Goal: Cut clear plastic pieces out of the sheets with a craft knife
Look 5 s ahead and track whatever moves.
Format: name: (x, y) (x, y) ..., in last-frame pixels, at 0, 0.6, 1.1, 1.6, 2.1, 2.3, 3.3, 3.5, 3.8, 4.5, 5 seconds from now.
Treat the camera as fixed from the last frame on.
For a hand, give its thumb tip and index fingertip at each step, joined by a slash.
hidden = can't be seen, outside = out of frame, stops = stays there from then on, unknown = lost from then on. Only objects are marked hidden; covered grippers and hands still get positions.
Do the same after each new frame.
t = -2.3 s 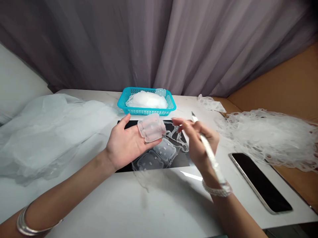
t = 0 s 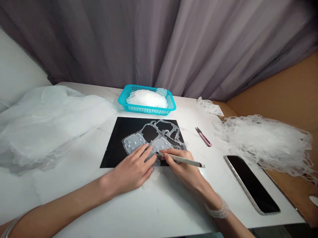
white craft knife: (181, 160) (178, 177) (180, 177) (175, 183) (169, 188) (168, 189) (230, 141) (227, 137) (230, 150) (190, 158) (194, 152)
clear plastic sheet with cutouts: (152, 141) (152, 141) (151, 140) (153, 140) (154, 139) (153, 140) (154, 143) (153, 142) (163, 147) (160, 146) (163, 147)
clear dotted plastic piece: (161, 145) (161, 145) (161, 145) (161, 145) (162, 145) (161, 145) (191, 139) (187, 133) (176, 139) (158, 151) (154, 146)
left hand: (153, 167)/(157, 156) (152, 166)/(156, 154) (151, 167)/(156, 154) (150, 167)/(155, 157) (150, 167)/(154, 158) (150, 168)/(154, 157) (151, 168)/(158, 157) (150, 169)/(158, 157) (158, 127)/(169, 139) (168, 150)/(165, 142) (166, 144)/(160, 139)
right hand: (164, 152)/(159, 153) (165, 164)/(162, 171) (164, 163)/(158, 159) (159, 160)/(153, 157) (160, 161)/(152, 156) (158, 161)/(152, 154) (208, 135)/(206, 132) (203, 133)/(200, 129) (192, 142)/(182, 138) (172, 148)/(181, 143) (173, 142)/(185, 139)

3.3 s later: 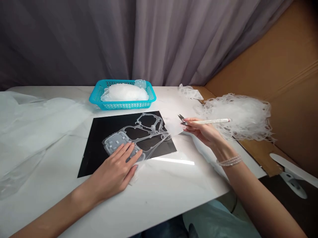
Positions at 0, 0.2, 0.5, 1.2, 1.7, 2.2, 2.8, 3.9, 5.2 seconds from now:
white craft knife: (207, 122) (202, 119) (200, 132) (170, 146) (174, 139) (171, 144) (168, 151) (196, 167) (200, 158)
clear plastic sheet with cutouts: (138, 139) (136, 138) (143, 141) (140, 141) (144, 141) (144, 143) (143, 143) (149, 130) (149, 130)
clear dotted plastic piece: (174, 127) (169, 122) (152, 132) (141, 147) (137, 143) (136, 142) (137, 144) (146, 148) (160, 151)
left hand: (136, 164)/(143, 151) (136, 165)/(143, 151) (133, 122)/(150, 132) (149, 143)/(146, 135) (146, 137)/(141, 133) (147, 140)/(143, 133) (145, 143)/(144, 136) (150, 148)/(147, 141) (145, 152)/(153, 152)
right hand: (188, 120)/(186, 117) (182, 119)/(180, 116) (165, 130)/(156, 128) (152, 140)/(159, 134) (153, 134)/(164, 129) (149, 141)/(159, 135) (150, 143)/(158, 139) (160, 150)/(182, 169) (165, 150)/(181, 168)

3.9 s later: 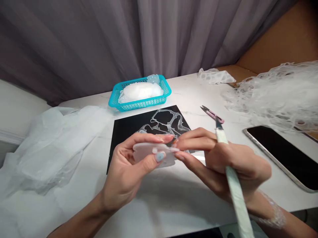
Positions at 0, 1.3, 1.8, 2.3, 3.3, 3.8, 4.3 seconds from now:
white craft knife: (233, 182) (239, 170) (226, 166) (308, 90) (185, 124) (166, 127) (164, 141)
clear plastic sheet with cutouts: (161, 130) (161, 130) (161, 130) (154, 139) (140, 144) (102, 168) (106, 154)
clear dotted plastic piece: (155, 155) (173, 165) (179, 132) hidden hidden hidden hidden
left hand: (164, 151)/(161, 142) (160, 156)/(168, 157) unknown
right hand: (176, 154)/(208, 182) (183, 154)/(208, 181) (193, 125)/(217, 138) outside (185, 118)/(185, 118) (140, 124)/(140, 129) (139, 142)/(142, 140)

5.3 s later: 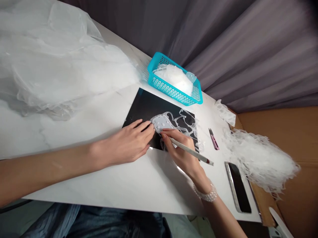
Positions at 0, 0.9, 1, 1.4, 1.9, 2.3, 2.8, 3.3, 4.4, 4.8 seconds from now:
white craft knife: (189, 151) (183, 145) (181, 143) (186, 148) (183, 149) (166, 155) (178, 153) (241, 135) (217, 151) (214, 155)
clear plastic sheet with cutouts: (173, 129) (173, 128) (173, 125) (172, 127) (175, 127) (179, 131) (181, 126) (185, 136) (184, 143) (182, 140)
clear dotted plastic piece: (162, 122) (162, 122) (162, 122) (162, 122) (162, 122) (162, 122) (164, 118) (194, 123) (168, 124) (165, 124)
left hand: (150, 143)/(154, 132) (149, 142)/(154, 134) (149, 143)/(154, 134) (147, 145)/(155, 134) (146, 141)/(152, 138) (147, 140)/(156, 135) (146, 138)/(158, 131) (149, 136)/(161, 132) (178, 123)/(181, 117) (175, 123)/(178, 119)
right hand: (165, 134)/(159, 135) (161, 128)/(155, 132) (160, 127)/(155, 131) (163, 131)/(158, 136) (162, 131)/(157, 132) (159, 133)/(151, 123) (167, 131)/(157, 121) (219, 121)/(214, 114) (190, 134)/(203, 138) (188, 136)/(200, 141)

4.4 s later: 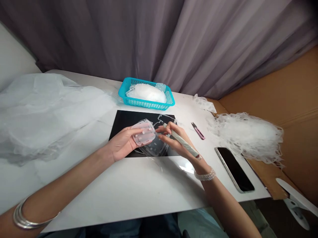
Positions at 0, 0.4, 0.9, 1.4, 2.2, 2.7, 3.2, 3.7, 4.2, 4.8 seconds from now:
white craft knife: (183, 142) (181, 146) (179, 134) (188, 140) (177, 150) (171, 128) (159, 139) (175, 124) (170, 125) (173, 121)
clear dotted plastic piece: (144, 133) (142, 134) (143, 136) (140, 137) (141, 136) (140, 133) (141, 134) (142, 138) (145, 139) (146, 143)
left hand: (148, 129)/(152, 124) (146, 130)/(150, 126) (149, 135)/(154, 136) (148, 129)/(149, 130) (149, 132)/(151, 129) (148, 128)/(149, 130) (151, 132)/(150, 132) (148, 130)/(148, 134) (154, 132)/(154, 133) (155, 138)/(155, 140)
right hand: (159, 135)/(171, 135) (159, 138)/(168, 138) (150, 127)/(165, 128) (162, 123)/(159, 129) (152, 134)/(152, 140) (151, 128)/(150, 133) (154, 133)/(149, 134) (152, 130)/(152, 135) (153, 127)/(154, 132) (155, 126)/(157, 129)

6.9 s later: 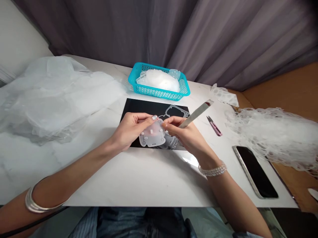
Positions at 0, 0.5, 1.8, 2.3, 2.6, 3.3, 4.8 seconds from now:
white craft knife: (195, 115) (202, 120) (200, 126) (201, 118) (193, 108) (172, 93) (172, 164)
clear plastic sheet with cutouts: (170, 136) (168, 135) (177, 135) (166, 134) (163, 130) (157, 127) (149, 125)
clear dotted plastic piece: (152, 133) (163, 119) hidden hidden hidden hidden hidden
left hand: (161, 116)/(160, 120) (146, 104)/(157, 111) (156, 144)/(160, 135) (150, 150)/(156, 137) (148, 156)/(152, 144) (144, 157)/(156, 147) (142, 157)/(150, 142)
right hand: (161, 124)/(163, 127) (168, 118)/(166, 122) (181, 119)/(173, 126) (178, 107)/(169, 115) (179, 95)/(169, 103) (156, 82)/(155, 90) (153, 142)/(150, 145)

